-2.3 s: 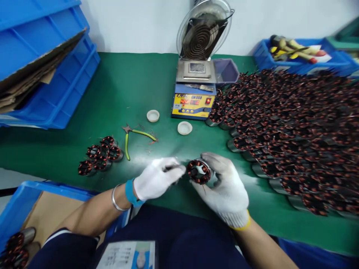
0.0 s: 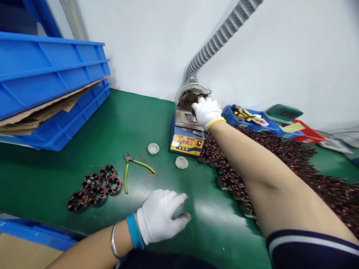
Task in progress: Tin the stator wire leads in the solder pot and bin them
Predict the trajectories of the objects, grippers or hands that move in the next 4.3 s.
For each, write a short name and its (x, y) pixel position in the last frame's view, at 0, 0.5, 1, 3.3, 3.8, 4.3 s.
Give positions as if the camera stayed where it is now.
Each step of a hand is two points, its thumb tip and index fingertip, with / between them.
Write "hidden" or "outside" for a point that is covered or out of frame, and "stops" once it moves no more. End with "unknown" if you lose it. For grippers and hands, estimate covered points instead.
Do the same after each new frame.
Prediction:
copper-wound stator: (196, 109) (200, 99) (212, 131) hidden (190, 187) (190, 187)
copper-wound stator: hidden hidden hidden (173, 204) (171, 190) (183, 204)
left hand: (188, 213)/(186, 199) (192, 226)/(190, 208) (191, 223)/(191, 208) (160, 165)/(163, 190) (179, 201)/(148, 169) (197, 231)/(175, 174)
right hand: (196, 104)/(196, 108) (194, 101)/(205, 108) (206, 134)/(208, 131) (192, 207)/(188, 209) (215, 186)/(213, 197) (179, 211)/(182, 189)

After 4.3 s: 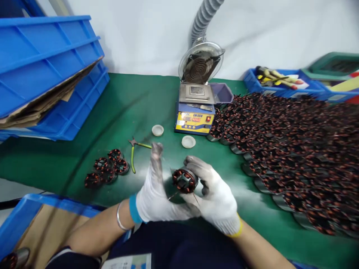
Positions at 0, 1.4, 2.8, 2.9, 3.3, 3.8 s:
copper-wound stator: (185, 180) hidden hidden hidden (206, 62) (219, 57)
left hand: (198, 204)/(175, 152) (172, 179)/(172, 182) (181, 181)/(182, 176) (179, 179)/(181, 175) (185, 187)/(187, 180) (184, 185)/(186, 180)

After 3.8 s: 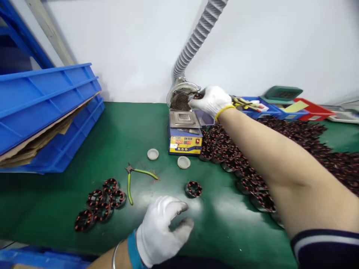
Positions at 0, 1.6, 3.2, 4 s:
copper-wound stator: (198, 96) (242, 213) hidden hidden
copper-wound stator: hidden hidden (263, 216) (240, 218)
right hand: (190, 104)/(200, 104) (240, 224)/(245, 224) (284, 205)/(284, 209) (251, 223)/(232, 199)

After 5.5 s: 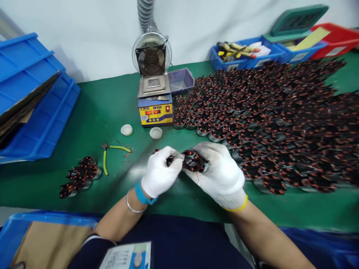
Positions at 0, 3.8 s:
left hand: (177, 159)/(176, 163) (176, 199)/(181, 191)

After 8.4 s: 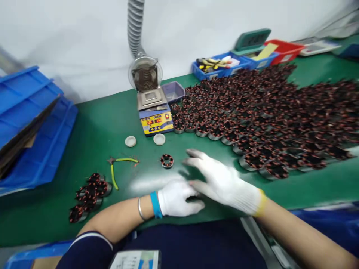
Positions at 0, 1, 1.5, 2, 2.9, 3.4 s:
copper-wound stator: (167, 161) outside hidden hidden hidden hidden
copper-wound stator: hidden hidden outside outside (292, 199) (222, 165)
right hand: (198, 180)/(190, 163) outside outside outside unknown

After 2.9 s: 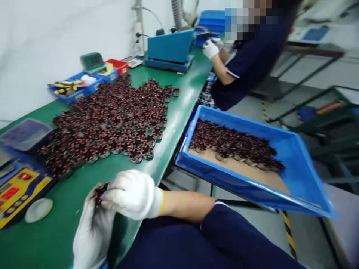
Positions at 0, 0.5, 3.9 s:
copper-wound stator: (152, 178) (102, 198) hidden

